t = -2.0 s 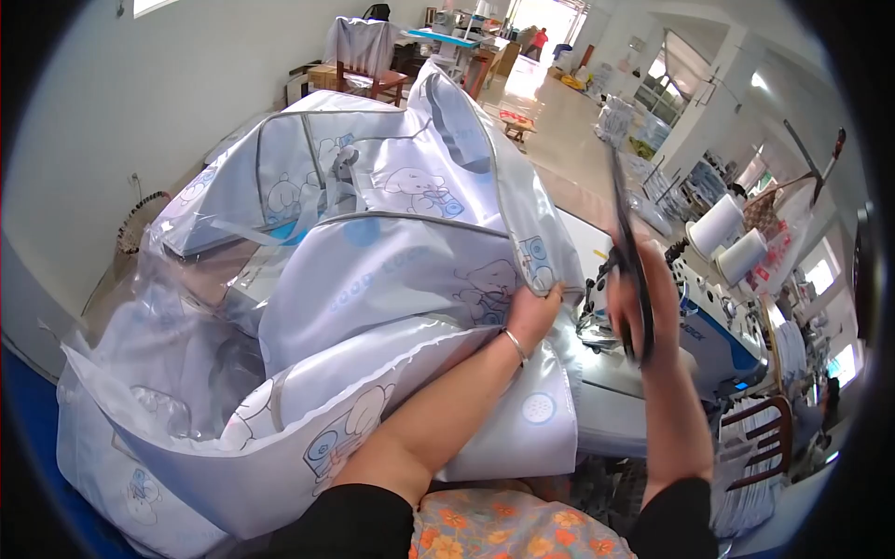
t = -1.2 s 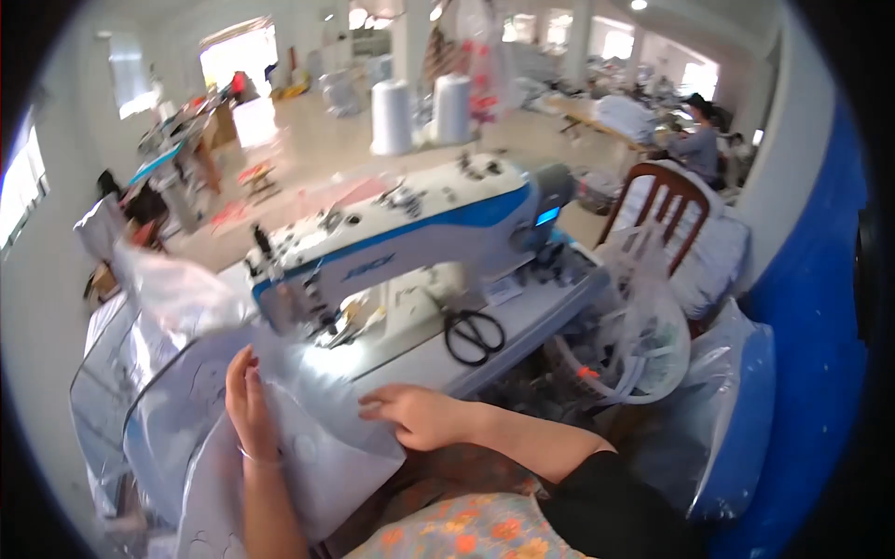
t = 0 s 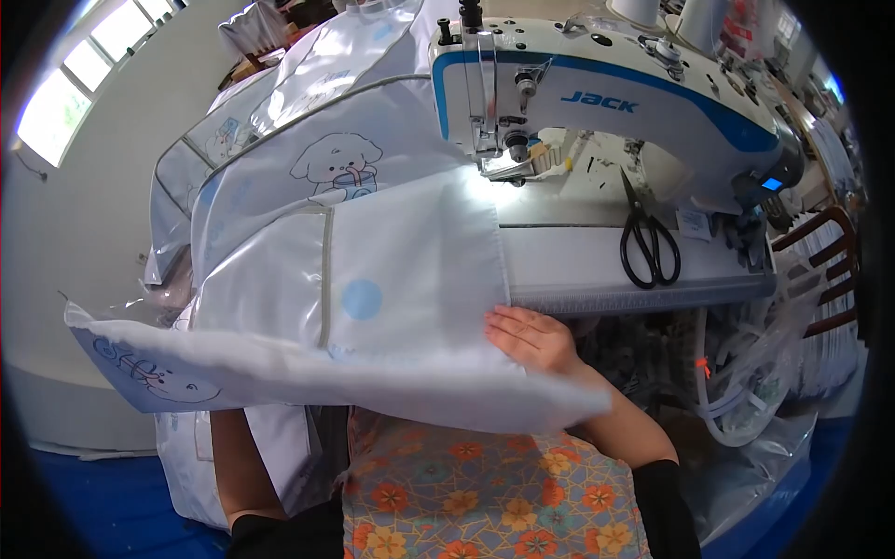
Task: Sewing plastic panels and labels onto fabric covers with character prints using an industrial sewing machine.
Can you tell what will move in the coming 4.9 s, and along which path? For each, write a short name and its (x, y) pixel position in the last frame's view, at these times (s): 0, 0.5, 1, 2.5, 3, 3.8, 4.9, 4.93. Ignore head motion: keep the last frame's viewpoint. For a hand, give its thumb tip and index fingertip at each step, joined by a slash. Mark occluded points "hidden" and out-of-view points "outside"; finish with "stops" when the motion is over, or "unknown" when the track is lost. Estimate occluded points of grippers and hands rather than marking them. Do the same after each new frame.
puppy-print fabric cover with clear plastic panel: (343, 266) (348, 272) (329, 194) (322, 230) (345, 215) (360, 222) (318, 206) (318, 206)
short gray strap with black clip: hidden hidden hidden hidden hidden hidden (557, 285) (536, 282)
left hand: (238, 330)/(238, 319) (240, 297)/(239, 286) (246, 240)/(245, 230) (364, 405)/(368, 378) (431, 393)/(448, 336) (461, 270)/(463, 224) (559, 268)/(557, 267) (544, 255)/(547, 260)
right hand: (508, 345)/(491, 330) (504, 340)/(487, 322) (493, 321)/(483, 296) (485, 343)/(462, 332) (472, 334)/(451, 320) (702, 366)/(701, 366) (586, 276)/(582, 237) (572, 279)/(562, 243)

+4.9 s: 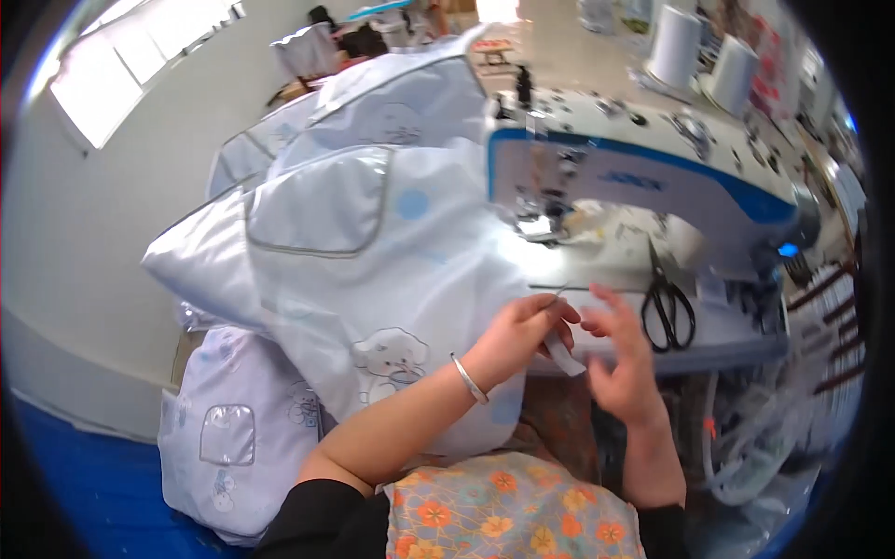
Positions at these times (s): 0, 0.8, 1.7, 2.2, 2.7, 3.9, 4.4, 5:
puppy-print fabric cover with clear plastic panel: (364, 252) (364, 252) (379, 240) (384, 230) (386, 226) (382, 229) (379, 246) (389, 229)
short gray strap with black clip: (562, 344) (529, 324) (532, 236) hidden hidden (486, 214) stops
left hand: (572, 319)/(574, 323) (536, 307)/(550, 349) (514, 276)/(521, 258) (506, 271)/(516, 255) (502, 265)/(515, 256) (506, 253)/(503, 242) (498, 254)/(500, 239) (503, 271)/(510, 245)
right hand: (595, 344)/(590, 311) (546, 312)/(555, 309) (532, 251)/(533, 244) (538, 271)/(526, 257) (576, 238)/(578, 228) (523, 261)/(524, 259) (539, 274)/(525, 258) (536, 281)/(523, 257)

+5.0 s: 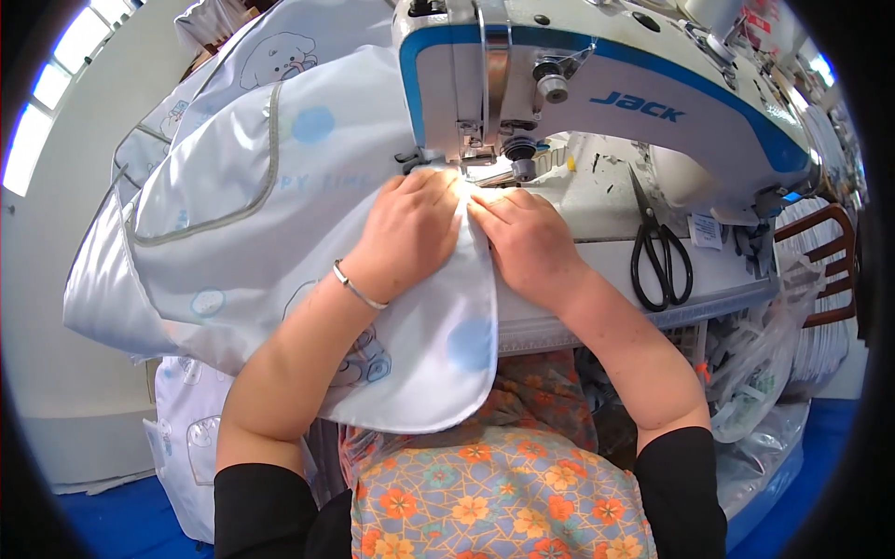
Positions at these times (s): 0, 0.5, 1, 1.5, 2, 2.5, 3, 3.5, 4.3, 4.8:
puppy-print fabric cover with clear plastic panel: (287, 210) (290, 223) (268, 194) (264, 178) (275, 229) (268, 213) (256, 205) (304, 307) (295, 243) (282, 208)
left hand: (450, 224)/(454, 191) (349, 379)/(366, 344) (315, 312)/(337, 274) (307, 280)/(322, 240) (418, 387)/(416, 375) (462, 288)/(462, 278) (142, 274)/(134, 270) (494, 550)/(494, 534) (442, 260)/(456, 215) (431, 252)/(437, 238)
right hand: (493, 232)/(473, 203) (499, 238)/(476, 215) (501, 238)/(476, 219) (484, 235)/(466, 211) (491, 237)/(468, 205) (497, 268)/(479, 252) (488, 215)/(476, 206) (508, 489)/(491, 488) (489, 385)/(466, 385) (491, 290)/(468, 278)

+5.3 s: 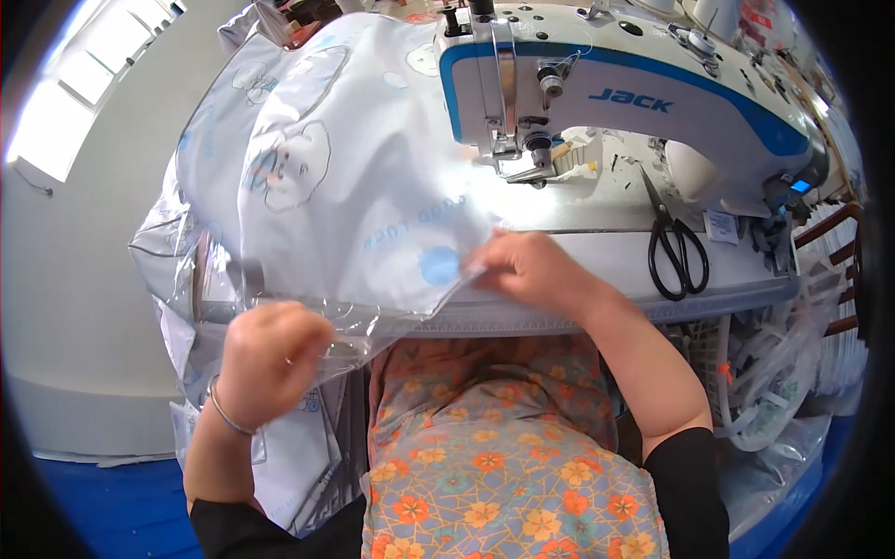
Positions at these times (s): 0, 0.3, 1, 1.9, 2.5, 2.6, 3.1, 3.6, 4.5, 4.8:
puppy-print fabric cover with clear plastic panel: (322, 189) (343, 211) (324, 191) (313, 186) (314, 184) (314, 183) (299, 215) (287, 252) (286, 278) (294, 264)
left hand: (325, 344)/(329, 338) (461, 413)/(466, 401) (477, 285)/(501, 249) (479, 216)/(495, 198) (481, 218)/(506, 195) (478, 221)/(502, 195) (198, 270)/(176, 280) (189, 336)/(192, 338) (107, 413)/(110, 421) (117, 400)/(118, 409)
right hand: (491, 276)/(473, 268) (481, 382)/(466, 370) (473, 333)/(466, 325) (476, 292)/(472, 286) (492, 268)/(488, 261) (495, 261)/(492, 254) (430, 291)/(426, 261) (361, 379)/(351, 370) (476, 521)/(478, 517) (475, 510)/(479, 504)

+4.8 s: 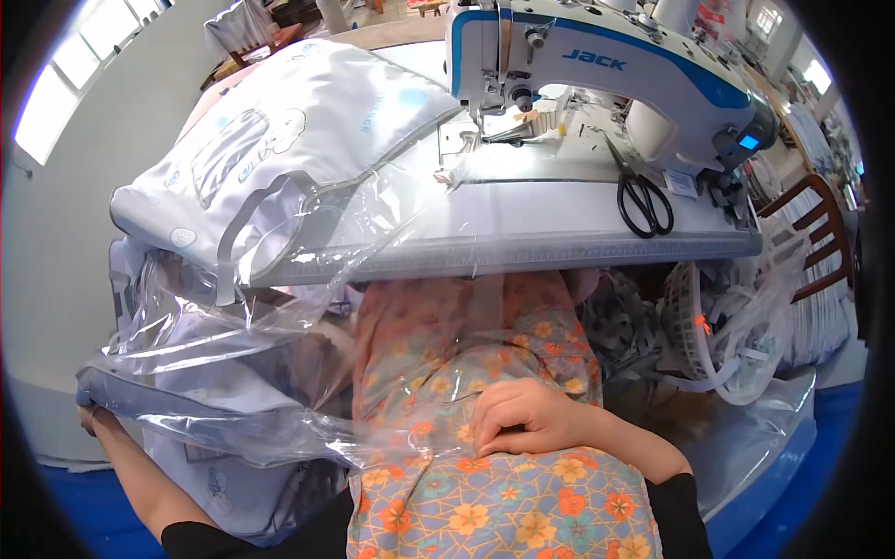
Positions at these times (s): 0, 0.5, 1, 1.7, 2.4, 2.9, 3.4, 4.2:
puppy-print fabric cover with clear plastic panel: (280, 231) (284, 225) (296, 208) (294, 202) (265, 242) (277, 244) (276, 246) (288, 243)
left hand: (86, 388)/(87, 399) (92, 369)/(91, 382) (96, 357)/(94, 373) (91, 294)/(92, 294) (94, 306)/(96, 296) (94, 318)/(98, 306) (97, 327)/(101, 317) (105, 331)/(110, 322)
right hand: (484, 455)/(487, 448) (483, 381)/(488, 375) (487, 293)/(492, 287) (481, 198)/(479, 193) (357, 376)/(356, 369) (470, 366)/(448, 356) (444, 374)/(438, 376) (437, 325)/(431, 317)

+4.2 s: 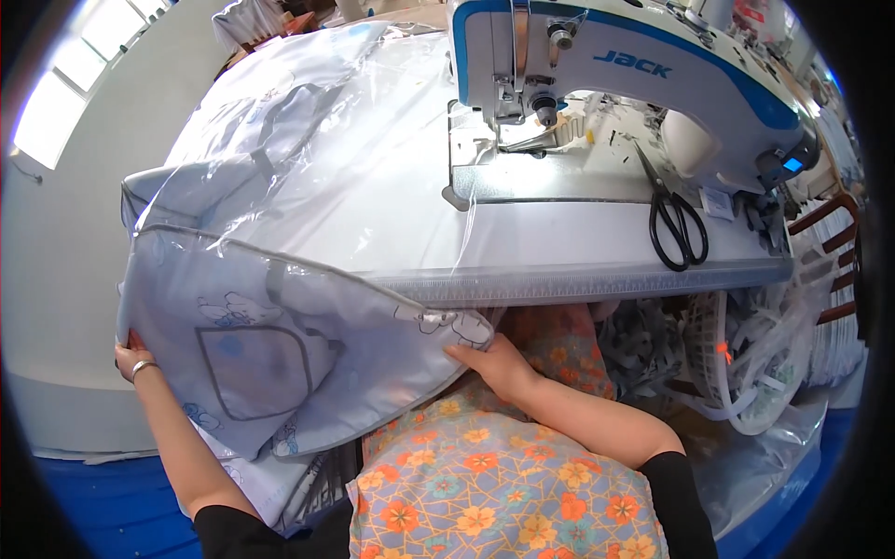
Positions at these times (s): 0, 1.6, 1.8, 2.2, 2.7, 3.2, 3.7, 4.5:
puppy-print fabric cover with clear plastic panel: (294, 252) (305, 224) (308, 218) (320, 212) (313, 217) (308, 221) (317, 203) (323, 186)
left hand: (117, 338)/(122, 328) (494, 220)/(515, 185) (497, 208)/(510, 175) (498, 202)/(509, 174) (496, 201)/(503, 174) (495, 199)/(498, 172) (488, 184)/(487, 161) (488, 187)/(480, 142)
right hand: (447, 348)/(441, 336) (452, 342)/(439, 334) (472, 321)/(462, 309) (496, 316)/(512, 267) (533, 206)/(520, 192) (519, 179)/(509, 168) (522, 180)/(509, 165) (607, 178)/(613, 165)

